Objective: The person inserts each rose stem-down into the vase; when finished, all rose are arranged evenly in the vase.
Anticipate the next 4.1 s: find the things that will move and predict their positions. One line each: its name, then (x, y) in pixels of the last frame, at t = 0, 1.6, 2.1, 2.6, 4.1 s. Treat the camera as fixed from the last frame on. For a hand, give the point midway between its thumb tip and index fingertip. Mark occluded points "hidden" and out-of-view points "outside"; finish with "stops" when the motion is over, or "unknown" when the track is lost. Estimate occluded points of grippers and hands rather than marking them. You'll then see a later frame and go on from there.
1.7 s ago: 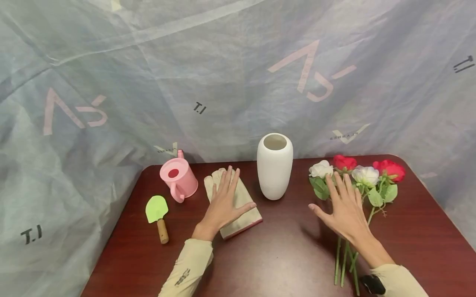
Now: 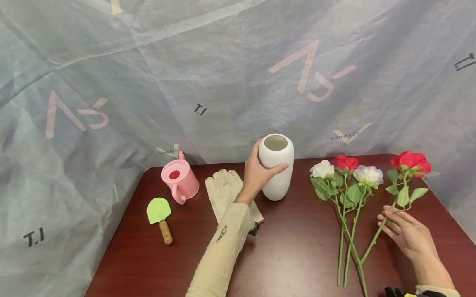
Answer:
red rose: (397, 200) (412, 167) (408, 150) hidden (379, 113)
right hand: (388, 210) (391, 177) (384, 159) unknown

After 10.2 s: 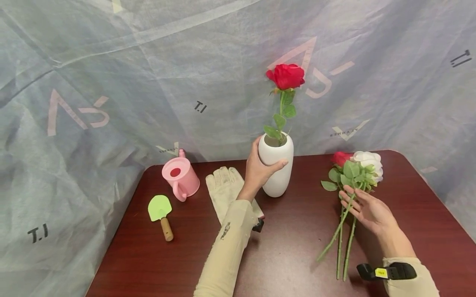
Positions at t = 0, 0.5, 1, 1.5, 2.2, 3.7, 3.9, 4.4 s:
white rose: (352, 198) (349, 198) (358, 189) (382, 177) (379, 159) (379, 123) (374, 120) (356, 114)
right hand: (356, 189) (353, 192) (367, 187) (384, 175) (383, 154) (351, 127) (344, 125) (328, 123)

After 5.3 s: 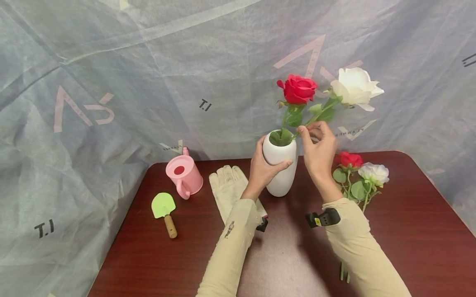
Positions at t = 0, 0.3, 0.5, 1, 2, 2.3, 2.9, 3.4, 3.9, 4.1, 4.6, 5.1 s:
white rose: (329, 106) (313, 107) (312, 109) (304, 107) (302, 125) stops
lavender-tinged white rose: (367, 200) (367, 200) (367, 200) (367, 200) (367, 200) (367, 200) (367, 200) (381, 215) (385, 220) (391, 221) (415, 216) (435, 213)
right hand: (305, 129) (299, 132) (299, 135) (295, 137) (348, 185) (379, 205) (371, 206) (371, 206) (376, 208) (378, 209) (387, 207) (391, 195)

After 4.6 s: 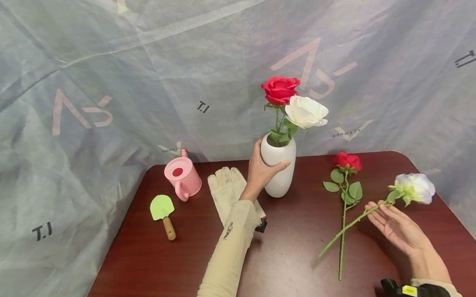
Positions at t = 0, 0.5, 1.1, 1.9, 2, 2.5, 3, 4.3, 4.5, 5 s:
lavender-tinged white rose: (380, 206) (382, 194) (400, 169) (404, 155) (402, 152) (393, 149) (376, 141) (315, 125) stops
right hand: (383, 207) (386, 194) (398, 167) (385, 148) (381, 146) (356, 142) (336, 138) (292, 140) (294, 140) (304, 158)

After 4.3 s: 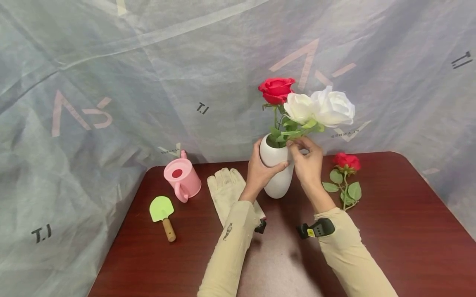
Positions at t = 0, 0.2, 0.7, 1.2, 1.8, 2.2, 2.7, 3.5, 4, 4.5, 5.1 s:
red rose: (345, 198) (345, 198) (345, 198) (345, 198) (345, 198) (345, 201) (351, 204) (365, 197) (389, 170) (419, 163) (422, 140)
right hand: (292, 141) (293, 141) (303, 158) (347, 195) (351, 212) (345, 211) (350, 215) (354, 210) (359, 189) (375, 164) (358, 137)

